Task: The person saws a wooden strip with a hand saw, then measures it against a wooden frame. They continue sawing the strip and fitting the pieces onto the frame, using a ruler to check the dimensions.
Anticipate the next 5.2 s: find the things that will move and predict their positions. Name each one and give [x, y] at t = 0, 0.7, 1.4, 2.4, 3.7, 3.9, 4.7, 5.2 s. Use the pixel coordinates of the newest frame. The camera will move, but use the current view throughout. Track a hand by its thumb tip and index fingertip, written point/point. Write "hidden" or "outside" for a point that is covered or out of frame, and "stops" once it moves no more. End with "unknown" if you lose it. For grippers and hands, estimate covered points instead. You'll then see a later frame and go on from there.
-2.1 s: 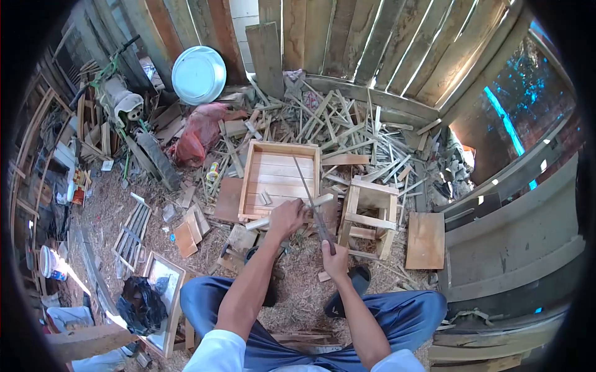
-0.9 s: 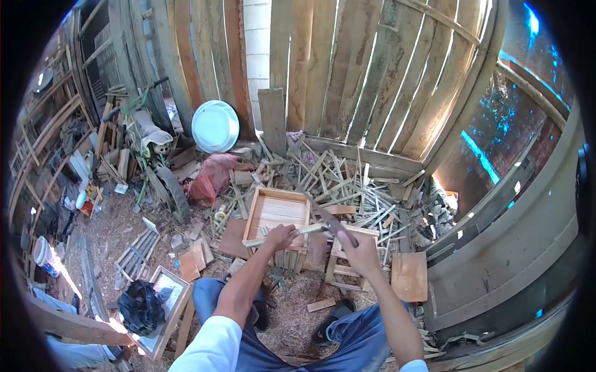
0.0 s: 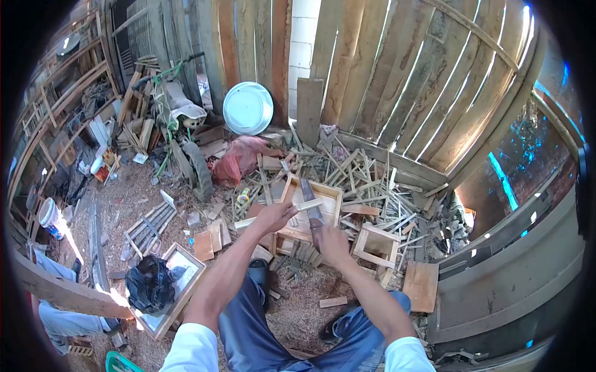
wooden strip with dark marks: [278, 213] [305, 216] [304, 211] [333, 208] [292, 225] [294, 218] [397, 240] [380, 251]
left hand: [297, 210]/[290, 208] [317, 218]/[312, 215] [325, 209]/[315, 210] [328, 201]/[327, 214] [292, 201]/[290, 195] [286, 195]/[284, 191] [380, 223]/[376, 223] [361, 240]/[359, 239]
right hand: [319, 236]/[325, 231] [339, 223]/[340, 221] [337, 211]/[341, 212] [345, 203]/[339, 212] [311, 227]/[307, 220] [307, 223]/[307, 223] [420, 251]/[418, 251] [403, 260]/[401, 258]

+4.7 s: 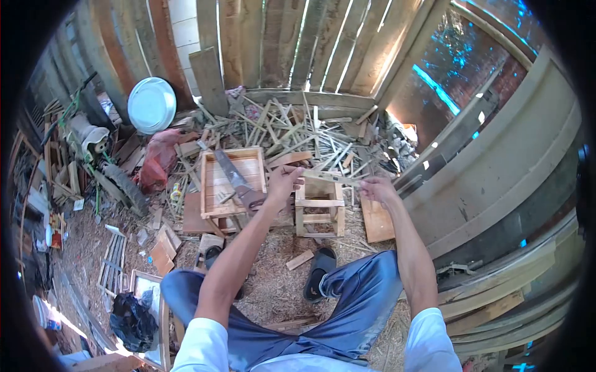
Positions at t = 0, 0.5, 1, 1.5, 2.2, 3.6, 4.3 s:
wooden strip with dark marks: [331, 178] [323, 193] [319, 197] [319, 199] [320, 199] [328, 203] [336, 220]
left hand: [303, 166]/[300, 167] [298, 189]/[296, 188] [294, 195]/[292, 194] [293, 197]/[291, 198] [297, 197]/[295, 198] [304, 199]/[301, 195] [315, 215]/[312, 215]
right hand: [361, 180]/[360, 181] [351, 194]/[348, 193] [345, 195]/[344, 194] [343, 195]/[345, 195] [342, 198]/[345, 198] [349, 201]/[348, 200] [360, 220]/[361, 220]

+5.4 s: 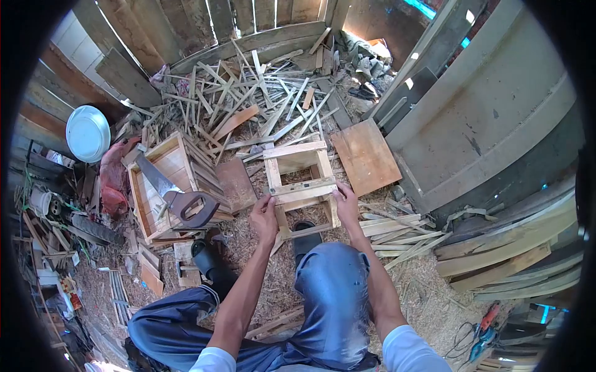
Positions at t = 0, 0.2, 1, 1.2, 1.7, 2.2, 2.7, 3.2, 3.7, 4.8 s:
pale wooden strip: hidden hidden hidden hidden [384, 223] [384, 223] [386, 229] [390, 224] [381, 218] [132, 237]
left hand: [273, 198]/[269, 193] [271, 196]/[268, 191] [272, 194]/[269, 190] [270, 190]/[265, 188] [361, 223]/[362, 218] [355, 236]/[357, 225] [355, 238]/[356, 233] [365, 226]/[363, 220] [353, 206]/[352, 200] [135, 227]/[138, 223]
right hand: [335, 190]/[336, 179] [333, 188]/[335, 178] [333, 188]/[335, 177] [366, 184]/[366, 176] [388, 227]/[386, 222] [387, 224]/[386, 222] [391, 227]/[389, 224] [395, 224]/[394, 221] [407, 234]/[410, 229] [188, 203]/[197, 188]

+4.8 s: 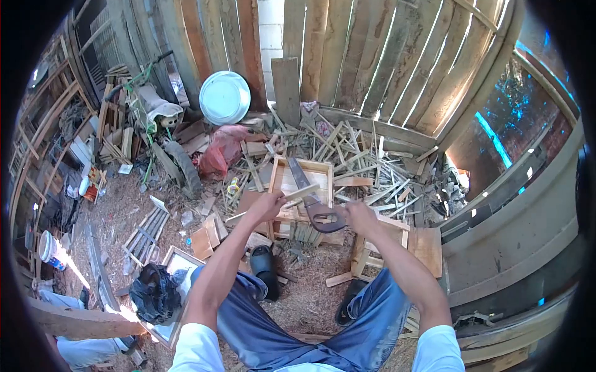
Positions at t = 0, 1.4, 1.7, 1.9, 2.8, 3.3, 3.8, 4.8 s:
hand saw with brown handle: [308, 193] [381, 176] [382, 176] [386, 178] [383, 177] [370, 182] [350, 190] [339, 212]
pale wooden strip: [274, 204] [293, 216] stops
left hand: [286, 199]/[284, 199] [303, 217]/[300, 212] [308, 219]/[304, 212] [309, 220]/[304, 213] [311, 215]/[308, 210] [310, 214]/[308, 204] [324, 213]/[324, 205] [325, 202]/[319, 206]
right hand: [342, 212]/[350, 208] [397, 189]/[397, 198] [397, 189]/[397, 199] [401, 190]/[398, 199] [398, 191]/[397, 202] [386, 199]/[384, 208] [366, 211]/[367, 218] [350, 236]/[356, 243]

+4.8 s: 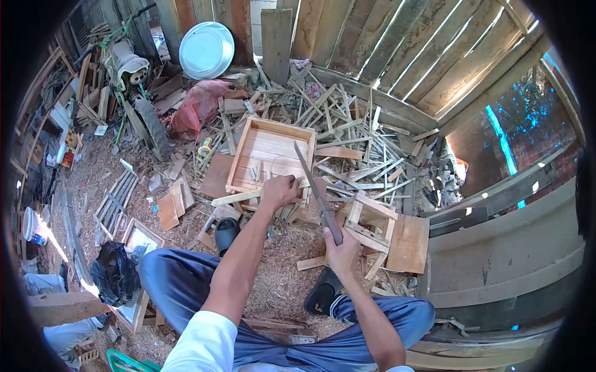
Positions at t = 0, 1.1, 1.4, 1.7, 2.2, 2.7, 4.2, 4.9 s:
hand saw with brown handle: [317, 193] [314, 203] [317, 211] [310, 187] [310, 189] [313, 203] [320, 227] [309, 178]
right hand: [326, 228]/[332, 236] [329, 229]/[325, 249] [333, 240]/[329, 260] [324, 213]/[321, 232] [329, 214]/[325, 234] [329, 234]/[325, 252] [335, 254]/[330, 272] [320, 203]/[318, 224]

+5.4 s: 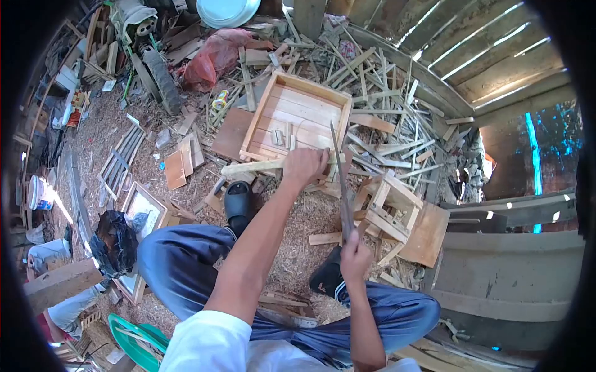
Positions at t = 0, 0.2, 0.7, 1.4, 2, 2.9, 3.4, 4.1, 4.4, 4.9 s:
hand saw with brown handle: [343, 191] [339, 164] [342, 192] [343, 204] [346, 211] [341, 180] [339, 167] [345, 192] [348, 209] [355, 209]
right hand: [354, 228]/[345, 242] [347, 189]/[343, 205] [352, 233]/[345, 243] [351, 240]/[343, 257] [356, 253]/[347, 262] [351, 217]/[345, 229] [353, 199]/[348, 219] [357, 233]/[349, 248] [361, 252]/[355, 266] [369, 247]/[360, 266]

